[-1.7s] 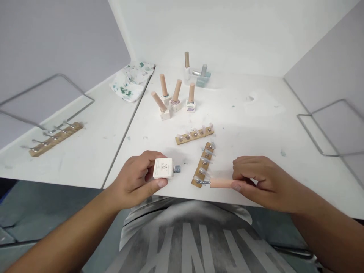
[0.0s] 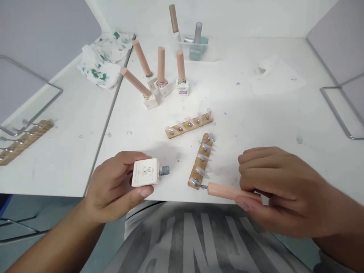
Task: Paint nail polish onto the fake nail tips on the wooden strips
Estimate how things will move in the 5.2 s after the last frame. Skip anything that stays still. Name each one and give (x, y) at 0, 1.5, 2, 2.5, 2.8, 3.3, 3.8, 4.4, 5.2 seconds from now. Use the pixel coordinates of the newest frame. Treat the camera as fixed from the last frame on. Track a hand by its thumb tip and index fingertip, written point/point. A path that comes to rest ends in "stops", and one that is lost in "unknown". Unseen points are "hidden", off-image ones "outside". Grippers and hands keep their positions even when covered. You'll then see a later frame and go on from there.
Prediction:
square white nail polish bottle: (146, 172) (149, 170) (152, 164) stops
peach nail polish brush cap: (232, 193) (228, 190) (218, 179) (217, 176) (220, 170) (219, 169) (221, 170) (230, 181) (223, 178)
left hand: (149, 185)/(149, 161) (150, 183)/(152, 164) (151, 178)/(151, 162) (150, 178)/(151, 160) (150, 178)/(151, 163) (150, 179)/(151, 163) (150, 180)/(151, 164) (151, 179)/(152, 161) (152, 177)/(152, 163)
right hand: (237, 192)/(266, 203) (237, 187)/(252, 191) (236, 178)/(239, 180) (231, 171)/(237, 173) (235, 167)/(241, 170) (234, 167)/(239, 169) (236, 167)/(241, 171) (246, 178)/(260, 182) (239, 176)/(247, 180)

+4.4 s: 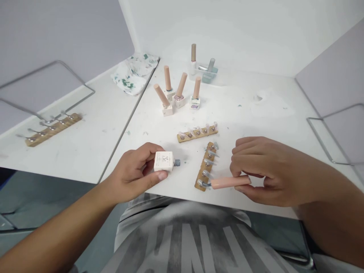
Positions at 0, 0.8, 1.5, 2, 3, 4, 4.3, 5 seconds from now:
peach nail polish brush cap: (230, 182) (224, 179) (237, 186) (230, 187) (228, 185) (241, 194) (243, 195) (236, 179)
right hand: (243, 181)/(254, 183) (238, 178)/(245, 181) (250, 185)/(264, 189) (243, 185)/(256, 191) (239, 184)/(251, 188) (255, 192)/(267, 199) (257, 194)/(270, 200) (245, 179)/(261, 184)

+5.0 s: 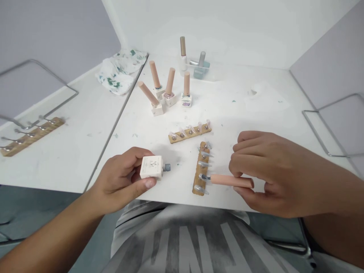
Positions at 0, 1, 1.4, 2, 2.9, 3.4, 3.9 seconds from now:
peach nail polish brush cap: (231, 180) (230, 179) (236, 186) (239, 187) (243, 184) (231, 165) (234, 168)
right hand: (240, 181)/(257, 186) (242, 178)/(256, 183) (247, 184)/(265, 190) (252, 186)/(271, 194) (258, 183)/(271, 189) (245, 166)/(253, 170) (250, 169)/(257, 171)

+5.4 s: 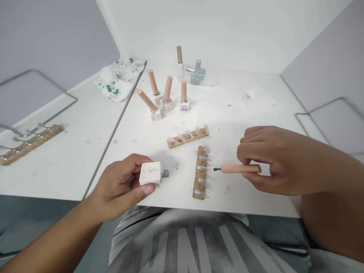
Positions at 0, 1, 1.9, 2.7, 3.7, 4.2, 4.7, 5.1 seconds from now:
peach nail polish brush cap: (239, 168) (230, 160) (225, 160) (236, 154) (229, 152) (234, 157) (223, 148) (229, 152)
right hand: (255, 169)/(264, 170) (243, 161)/(250, 162) (238, 160)/(244, 163) (249, 155)/(258, 157) (242, 152)/(251, 154) (247, 158)/(255, 160) (235, 148)/(245, 153) (240, 153)/(249, 156)

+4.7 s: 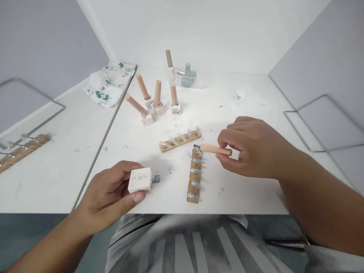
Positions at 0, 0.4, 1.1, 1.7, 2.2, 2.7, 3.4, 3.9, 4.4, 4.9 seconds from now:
square white nail polish bottle: (140, 180) (141, 179) (140, 180) (140, 180) (140, 180) (139, 178) (125, 168) (186, 100) (193, 132) (193, 135)
peach nail polish brush cap: (215, 150) (220, 154) (222, 158) (225, 155) (225, 156) (226, 148) (230, 114) (272, 96) (244, 124) (244, 126)
left hand: (140, 190)/(143, 174) (140, 190)/(144, 174) (140, 191)/(144, 175) (140, 190)/(144, 174) (140, 191)/(144, 175) (139, 187)/(143, 171) (122, 176)/(130, 158) (184, 110)/(184, 100) (191, 140)/(189, 132) (190, 144)/(188, 133)
right hand: (226, 149)/(235, 154) (231, 154)/(240, 157) (234, 158)/(243, 161) (237, 155)/(246, 157) (238, 156)/(248, 159) (239, 149)/(248, 149) (235, 118)/(238, 118) (275, 103)/(281, 102) (250, 129)/(260, 129) (254, 130)/(267, 131)

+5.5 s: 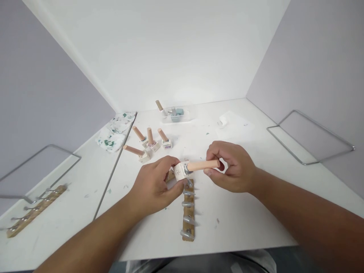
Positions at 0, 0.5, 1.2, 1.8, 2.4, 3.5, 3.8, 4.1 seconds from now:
square white nail polish bottle: (181, 171) (184, 172) (128, 177) (113, 175) (123, 156) stops
peach nail polish brush cap: (203, 165) (199, 163) (108, 162) (103, 161) (114, 146) (113, 149) stops
wooden strip with blue-gray nail tips: (188, 209) (188, 209) (188, 209) (188, 209) (188, 209) (188, 209) (186, 202) (180, 191)
left hand: (182, 180)/(178, 168) (186, 181)/(179, 172) (138, 176)/(137, 162) (121, 170)/(115, 172) (123, 156)/(120, 154) (194, 252)/(175, 235) (183, 231)/(170, 235) (167, 212)/(158, 211)
right hand: (207, 167)/(213, 166) (200, 166)/(200, 165) (205, 164)/(201, 160) (203, 171)/(200, 164) (204, 164)/(199, 159) (212, 156)/(201, 156) (210, 157)/(199, 156) (209, 162)/(197, 158)

